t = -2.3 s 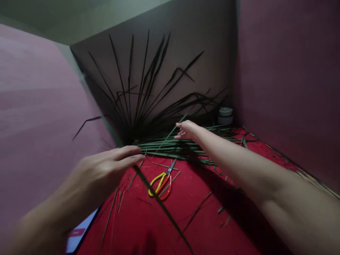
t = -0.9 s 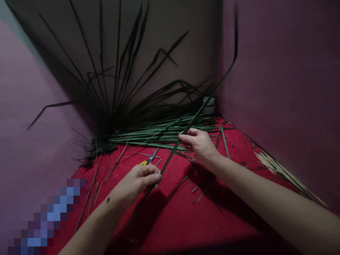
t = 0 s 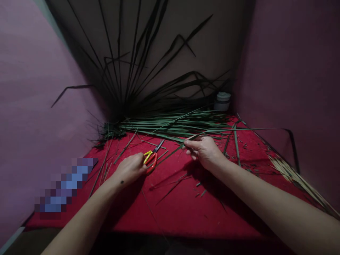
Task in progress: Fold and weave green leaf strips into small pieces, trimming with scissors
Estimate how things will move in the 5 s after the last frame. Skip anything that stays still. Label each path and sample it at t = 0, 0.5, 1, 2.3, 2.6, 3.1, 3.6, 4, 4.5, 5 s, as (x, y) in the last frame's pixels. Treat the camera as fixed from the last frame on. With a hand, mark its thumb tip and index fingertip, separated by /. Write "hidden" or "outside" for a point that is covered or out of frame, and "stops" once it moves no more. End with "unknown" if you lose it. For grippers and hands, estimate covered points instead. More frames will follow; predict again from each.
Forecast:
red and yellow handled scissors: (152, 157) (148, 191) (166, 184) (156, 159) stops
green leaf strip: (205, 132) (206, 128) (205, 135) (211, 146) (187, 143) (202, 141) (199, 170) (194, 166) (192, 167) (188, 161)
left hand: (146, 166)/(144, 167) (160, 195)/(158, 191) (180, 189)/(177, 183) (173, 158)/(180, 150) (170, 162)/(177, 160) (173, 201)/(177, 213) (199, 144)/(195, 143) (196, 142)/(193, 141) (190, 140)/(184, 132) (184, 134)/(179, 128)
right hand: (184, 142)/(186, 143) (178, 132)/(179, 134) (176, 136)/(183, 138) (179, 150)/(180, 152) (188, 138)/(189, 142) (204, 124)/(205, 128) (194, 134)/(201, 138) (191, 145)/(195, 147) (187, 152)/(191, 152) (185, 158)/(189, 157)

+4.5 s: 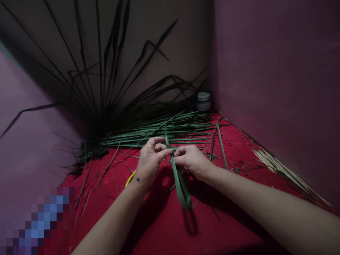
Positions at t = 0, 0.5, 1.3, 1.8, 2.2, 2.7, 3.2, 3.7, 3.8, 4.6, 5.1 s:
green leaf strip: (179, 178) (174, 173) (150, 149) (151, 150) (152, 149) (153, 147) (153, 150) (155, 154) (155, 150) (160, 151) (163, 157)
left hand: (174, 150)/(166, 141) (165, 144)/(161, 137) (135, 135)/(134, 135) (135, 136)/(135, 137) (135, 136)/(134, 138) (132, 135)/(132, 137) (137, 136)/(137, 138) (139, 135)/(139, 136) (139, 134)/(142, 134) (157, 143)/(157, 143) (156, 143)/(157, 142)
right hand: (173, 163)/(176, 162) (170, 170)/(175, 168) (174, 165)/(168, 162) (168, 165)/(174, 166) (171, 160)/(178, 161) (172, 157)/(172, 149) (170, 164)/(173, 165) (167, 169)/(173, 172) (167, 168)/(173, 171) (166, 165)/(173, 169) (166, 165)/(170, 169)

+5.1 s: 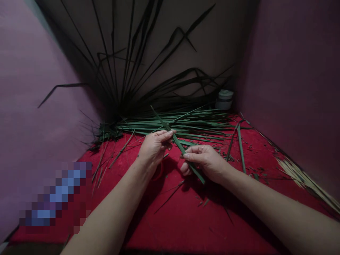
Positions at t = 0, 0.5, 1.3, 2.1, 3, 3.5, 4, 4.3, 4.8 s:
red and yellow handled scissors: (158, 172) (158, 172) (158, 172) (158, 172) (148, 163) (161, 176) (166, 175) stops
green leaf strip: (181, 148) (193, 161) (205, 174) (212, 180) (217, 177) (224, 180) stops
left hand: (175, 133)/(176, 132) (188, 140)/(186, 143) (188, 140)/(185, 146) (191, 144)/(188, 151) (147, 173)/(145, 174) (162, 189)/(161, 188) (163, 182)/(163, 184) stops
right hand: (184, 156)/(186, 161) (186, 152)/(188, 157) (186, 152)/(189, 158) (189, 149)/(188, 152) (192, 146)/(192, 147) (193, 147)/(196, 149) (191, 150)/(192, 151) stops

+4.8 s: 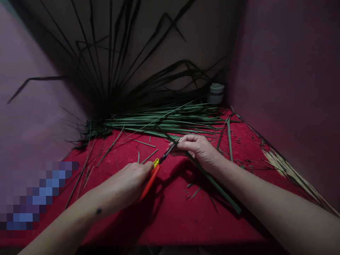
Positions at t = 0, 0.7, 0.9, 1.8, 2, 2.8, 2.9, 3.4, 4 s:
red and yellow handled scissors: (154, 171) (146, 159) (132, 162) stops
green leaf strip: (207, 174) (200, 171) (198, 168) (186, 151) (193, 140) (196, 129) (191, 127) (206, 125) (206, 127)
left hand: (150, 179)/(151, 182) (153, 157)/(148, 160) (197, 157)/(191, 164) (190, 157)/(182, 164) (189, 161)/(181, 165) (183, 156)/(180, 161) (182, 157)/(179, 161) (180, 150)/(177, 153) (179, 147)/(178, 149)
right hand: (177, 146)/(179, 147) (184, 134)/(186, 134) (188, 130)/(191, 130) (181, 138)/(183, 141) (189, 129)/(191, 131) (179, 142)/(179, 143) (178, 146)/(177, 145) (183, 136)/(182, 136) (182, 135)/(182, 136)

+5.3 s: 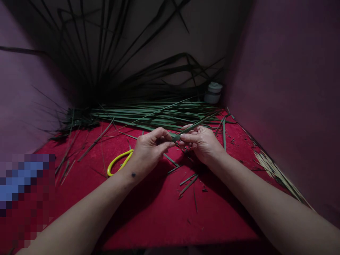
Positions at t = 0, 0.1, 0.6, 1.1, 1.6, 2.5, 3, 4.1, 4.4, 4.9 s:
red and yellow handled scissors: (123, 160) (123, 160) (123, 160) (123, 160) (123, 160) (123, 160) (123, 160) (129, 159) (127, 159) (128, 238)
green leaf strip: (195, 125) (195, 125) (199, 123) (198, 122) (197, 121) (198, 121) (193, 126) (207, 124) (207, 130) (204, 134)
left hand: (175, 144)/(172, 143) (176, 144)/(173, 143) (175, 143)/(173, 139) (174, 143)/(173, 143) (176, 144)/(173, 145) (177, 145)/(172, 149) (175, 148)/(169, 151) (131, 160)/(127, 161) (125, 166)/(125, 168) (154, 252)/(168, 220)
right hand: (181, 136)/(185, 128) (181, 136)/(185, 128) (181, 135)/(184, 128) (183, 130)/(183, 131) (184, 128)/(184, 130) (179, 135)/(180, 138) (197, 118)/(200, 120) (183, 131)/(185, 133) (182, 132)/(182, 135) (183, 126)/(184, 126)

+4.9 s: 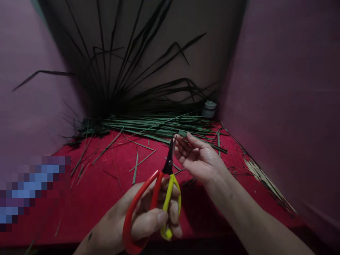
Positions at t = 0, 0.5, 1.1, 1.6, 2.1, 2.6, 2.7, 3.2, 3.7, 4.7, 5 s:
red and yellow handled scissors: (159, 195) (161, 195) (162, 193) (166, 190) (143, 173) (141, 158) stops
green leaf strip: (202, 142) (198, 148) (197, 149) (191, 152) (195, 144) (189, 141) (188, 143) (194, 139) (191, 141) (193, 146) (194, 148)
left hand: (171, 213)/(178, 198) (170, 214)/(178, 195) (168, 211)/(177, 191) (175, 207)/(183, 202) (155, 178)/(157, 171) (161, 155)/(166, 148) (174, 158)/(179, 153) (181, 161)/(188, 164) (180, 171)/(188, 174) (178, 169)/(185, 174) (179, 172)/(184, 176)
right hand: (186, 135)/(187, 135) (183, 141)/(183, 140) (181, 144)/(181, 142) (178, 146)/(179, 146) (178, 146)/(176, 147) (181, 155)/(183, 156) (182, 156)/(185, 156) (185, 152)/(186, 154) (186, 147)/(191, 151) (196, 136)/(197, 141) (199, 134)/(201, 138)

